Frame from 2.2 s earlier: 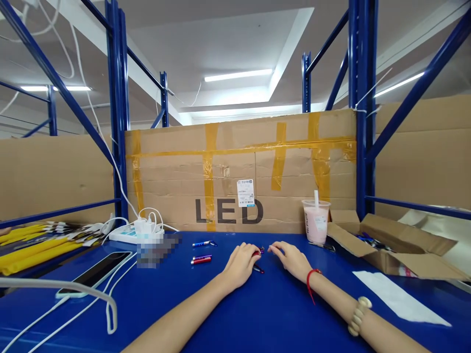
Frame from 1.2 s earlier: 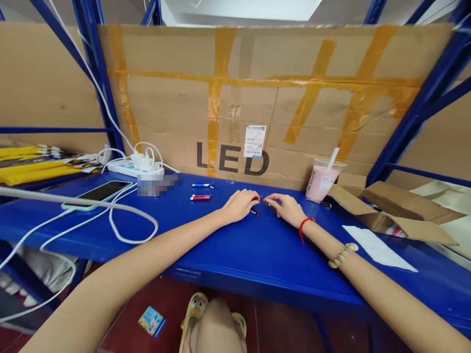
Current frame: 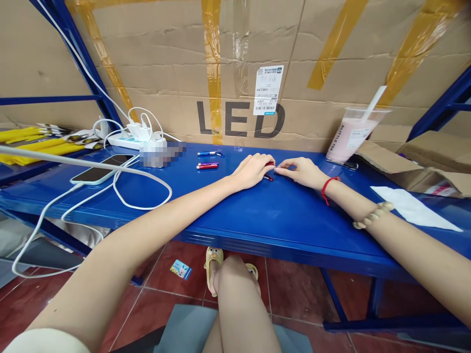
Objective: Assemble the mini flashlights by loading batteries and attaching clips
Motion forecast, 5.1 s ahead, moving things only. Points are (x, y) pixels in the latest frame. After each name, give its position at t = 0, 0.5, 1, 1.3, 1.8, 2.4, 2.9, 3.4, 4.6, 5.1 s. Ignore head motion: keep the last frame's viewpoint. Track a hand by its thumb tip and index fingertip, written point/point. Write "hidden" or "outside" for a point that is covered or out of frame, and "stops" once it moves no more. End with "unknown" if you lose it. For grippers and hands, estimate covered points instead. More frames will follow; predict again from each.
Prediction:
right hand: (274, 169)/(276, 173) (272, 171)/(278, 174) (273, 171)/(277, 172) (279, 162)/(283, 165) (284, 158)/(287, 161) (278, 161)/(281, 165) (280, 158)/(279, 160) (282, 156)/(282, 157) (278, 160)/(281, 161) (279, 161)/(281, 162)

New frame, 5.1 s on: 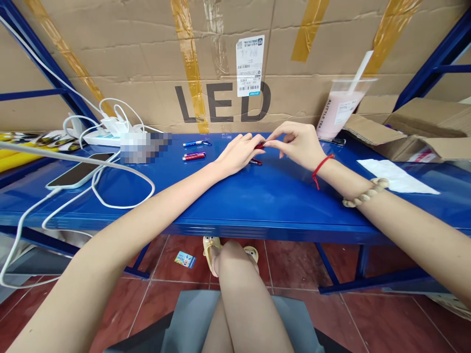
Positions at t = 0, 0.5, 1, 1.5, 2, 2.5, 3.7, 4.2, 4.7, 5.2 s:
red mini flashlight: (260, 146) (262, 150) (263, 149) (260, 156) (260, 153) (260, 150) (259, 153) (258, 147) (256, 141) (259, 141)
left hand: (264, 149)/(263, 147) (264, 152)/(268, 152) (265, 151)/(267, 153) (260, 155)/(266, 156) (258, 152)/(266, 154) (259, 151)/(265, 152) (259, 155)/(263, 154) (258, 150)/(266, 142) (255, 143)/(260, 142) (257, 145)/(260, 146)
right hand: (264, 143)/(266, 145) (265, 150)/(270, 151) (265, 150)/(270, 151) (262, 156)/(267, 160) (261, 154)/(265, 158) (263, 150)/(266, 156) (263, 151)/(266, 161) (259, 142)/(265, 160) (263, 141)/(265, 143) (264, 141)/(265, 143)

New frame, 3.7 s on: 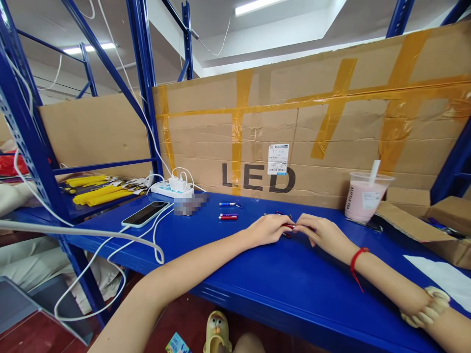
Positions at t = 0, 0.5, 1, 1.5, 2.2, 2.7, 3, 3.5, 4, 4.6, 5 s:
red mini flashlight: (290, 227) (289, 222) (288, 216) (290, 216) (290, 224) (289, 225) (290, 223) (291, 221) (291, 223) (291, 223) (290, 219)
left hand: (290, 229)/(295, 228) (289, 224)/(297, 218) (287, 217)/(291, 217) (288, 219)/(291, 220) (291, 227)/(294, 226) (290, 227)/(295, 226) (291, 226)/(296, 225) (292, 224)/(296, 223) (291, 224)/(296, 224) (291, 225)/(299, 224) (289, 220)/(295, 222)
right hand: (294, 226)/(297, 236) (291, 219)/(296, 235) (294, 218)/(295, 218) (295, 218)/(296, 218) (296, 225)/(298, 229) (295, 225)/(299, 231) (296, 224)/(299, 230) (297, 221)/(300, 226) (297, 223)/(297, 233) (295, 221)/(304, 238) (293, 219)/(296, 234)

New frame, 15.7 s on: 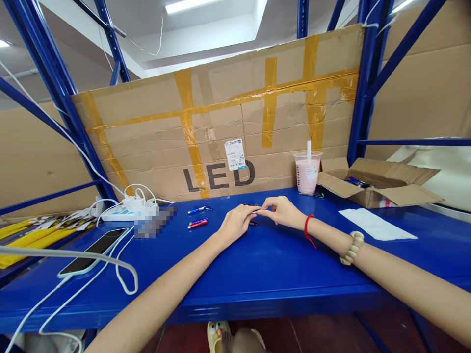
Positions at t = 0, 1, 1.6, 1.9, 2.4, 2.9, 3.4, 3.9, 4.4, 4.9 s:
left hand: (254, 214)/(262, 210) (254, 212)/(257, 214) (255, 216)/(256, 218) (255, 217)/(257, 218) (254, 216)/(258, 214) (253, 215)/(256, 213) (254, 214)/(257, 213) (255, 216)/(258, 214) (256, 219)/(258, 221) (257, 219)/(260, 220)
right hand: (256, 212)/(261, 216) (258, 210)/(259, 211) (258, 213)/(259, 217) (257, 215)/(260, 218) (256, 214)/(259, 217) (258, 212)/(258, 211) (259, 212)/(260, 212) (256, 215)/(259, 214) (257, 221)/(261, 217) (257, 223)/(261, 220)

